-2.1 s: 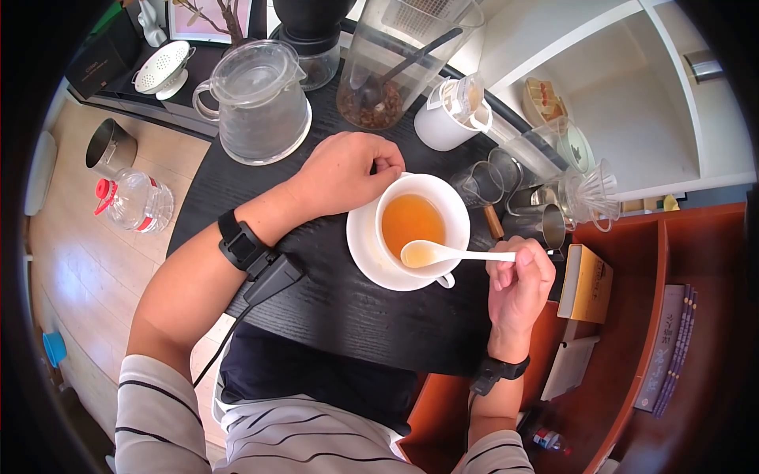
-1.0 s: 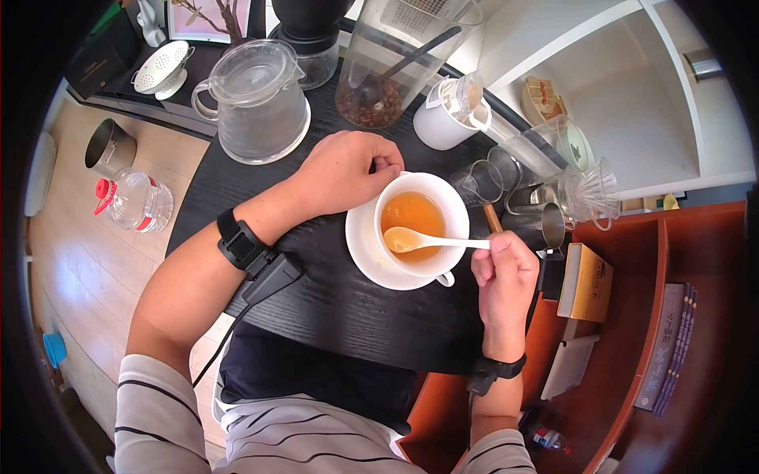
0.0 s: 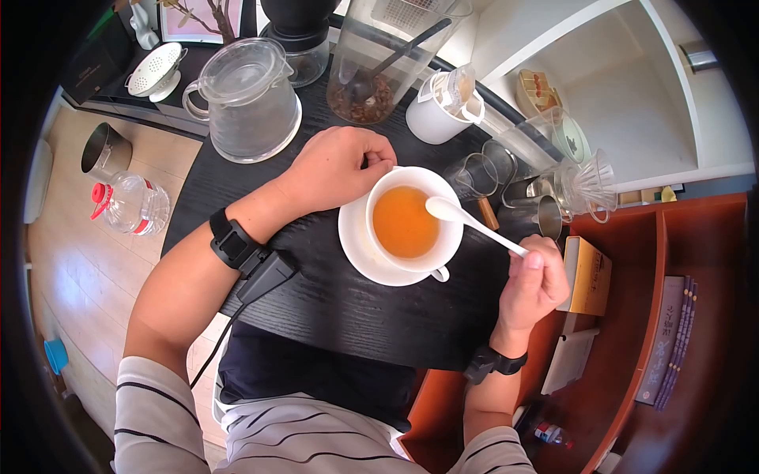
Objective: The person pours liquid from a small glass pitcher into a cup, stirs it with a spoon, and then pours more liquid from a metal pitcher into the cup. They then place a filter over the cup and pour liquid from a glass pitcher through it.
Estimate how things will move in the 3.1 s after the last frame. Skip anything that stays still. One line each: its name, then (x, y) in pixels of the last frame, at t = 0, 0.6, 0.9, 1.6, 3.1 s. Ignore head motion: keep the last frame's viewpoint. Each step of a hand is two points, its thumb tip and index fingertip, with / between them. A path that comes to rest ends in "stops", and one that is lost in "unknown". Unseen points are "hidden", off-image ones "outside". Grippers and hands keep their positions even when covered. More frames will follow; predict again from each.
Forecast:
white plastic spoon: (473, 223) (432, 237) (433, 218) (436, 221) (440, 227)
right hand: (529, 248)/(514, 254) (496, 229)/(475, 246) (499, 231)/(472, 236) (480, 232)/(476, 218) (471, 244)/(470, 226)

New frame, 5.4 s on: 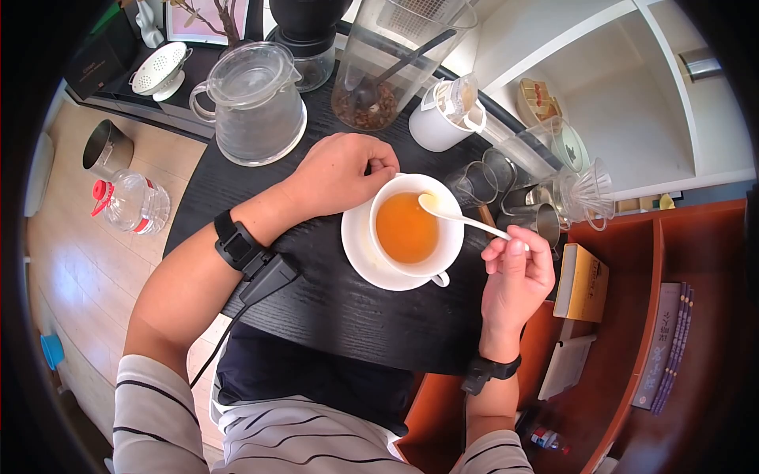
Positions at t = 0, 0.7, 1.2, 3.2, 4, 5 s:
white plastic spoon: (465, 220) (438, 239) (472, 244) (481, 239) (431, 241) (432, 238)
right hand: (511, 240)/(510, 226) (496, 236)/(481, 226) (540, 236)/(519, 237) (548, 248)/(528, 243) (488, 237)/(471, 231) (499, 256)/(482, 240)

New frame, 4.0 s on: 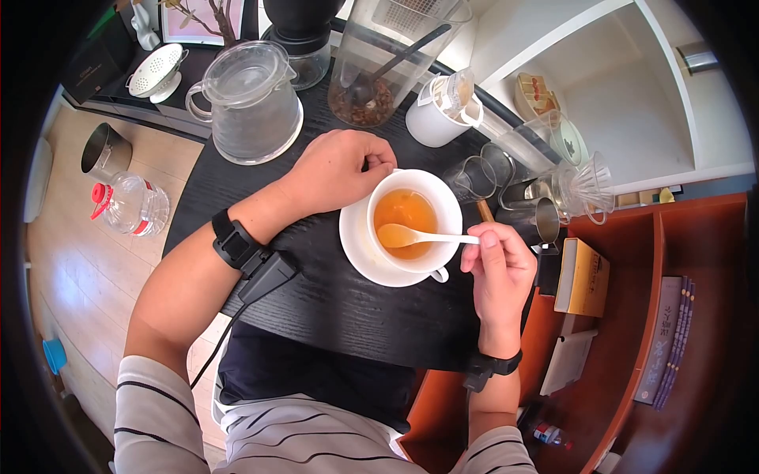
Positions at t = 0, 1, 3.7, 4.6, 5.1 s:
white plastic spoon: (429, 237) (430, 233) (445, 237) (490, 226) (489, 205)
right hand: (486, 232)/(470, 226) (498, 250)/(480, 234) (512, 225)/(492, 218) (558, 228)/(538, 225) (554, 233)/(537, 220)

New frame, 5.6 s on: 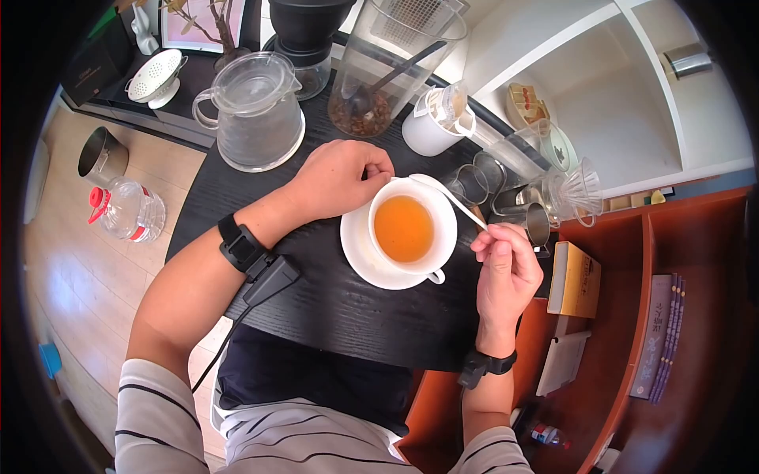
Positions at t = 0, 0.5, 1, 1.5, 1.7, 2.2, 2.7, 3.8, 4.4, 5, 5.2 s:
white plastic spoon: (452, 197) (438, 219) (443, 241) (466, 220) (461, 217) (430, 229) (444, 225) (436, 244) (439, 227) (441, 243) (448, 246)
right hand: (499, 239)/(490, 226) (484, 238)/(475, 225) (507, 233)/(489, 228) (528, 231)/(511, 221) (520, 233)/(505, 221) (484, 254)/(473, 234) (494, 236)/(485, 224) (505, 244)/(485, 235) (482, 234)/(473, 223) (502, 224)/(480, 221) (510, 225)/(488, 223)

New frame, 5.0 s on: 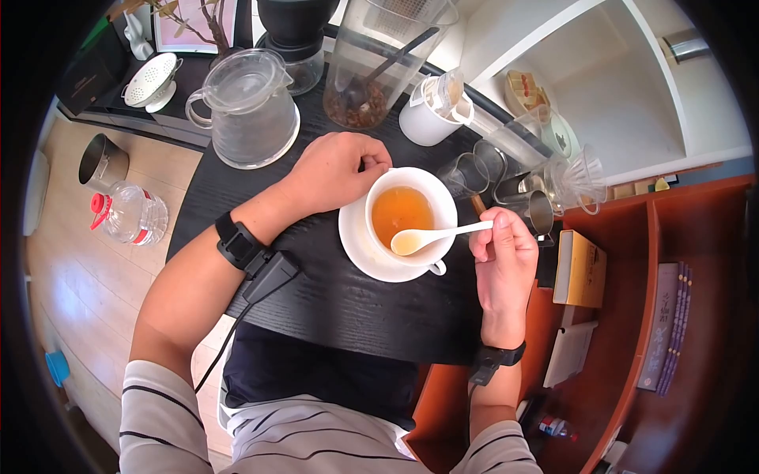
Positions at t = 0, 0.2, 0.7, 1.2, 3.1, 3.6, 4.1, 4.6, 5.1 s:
white plastic spoon: (441, 233) (449, 237) (475, 231) (455, 212) (427, 218) (434, 203) (437, 218) (425, 218) (452, 201)
right hand: (503, 213)/(480, 210) (512, 213)/(489, 212) (540, 220)/(520, 216) (509, 230)/(507, 219) (487, 246)/(478, 225) (471, 242)/(479, 226) (471, 231)/(474, 217) (476, 226)/(466, 213) (508, 214)/(496, 203)

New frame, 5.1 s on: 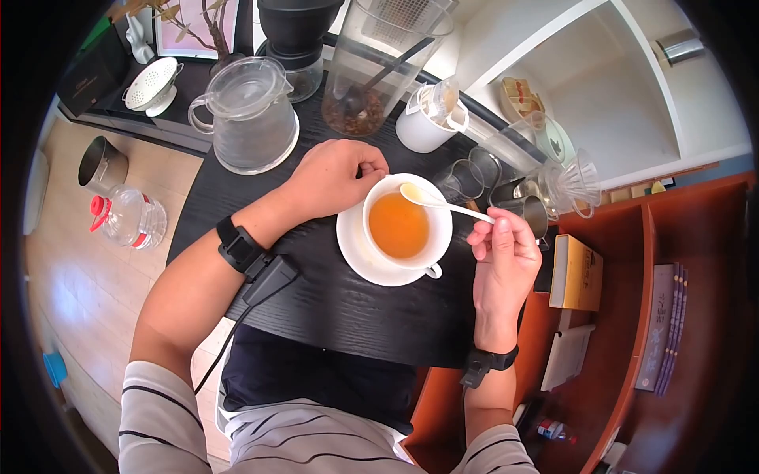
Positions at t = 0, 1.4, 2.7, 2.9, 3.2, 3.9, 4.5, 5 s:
white plastic spoon: (447, 206) (462, 217) (429, 222) (445, 214) (447, 212) (439, 236) (421, 233) (431, 220)
right hand: (502, 218)/(490, 207) (520, 225)/(510, 218) (486, 225)/(477, 216) (500, 225)/(494, 215) (496, 227)/(495, 217) (486, 242)/(485, 232) (472, 234)/(462, 225) (472, 229)/(467, 211)

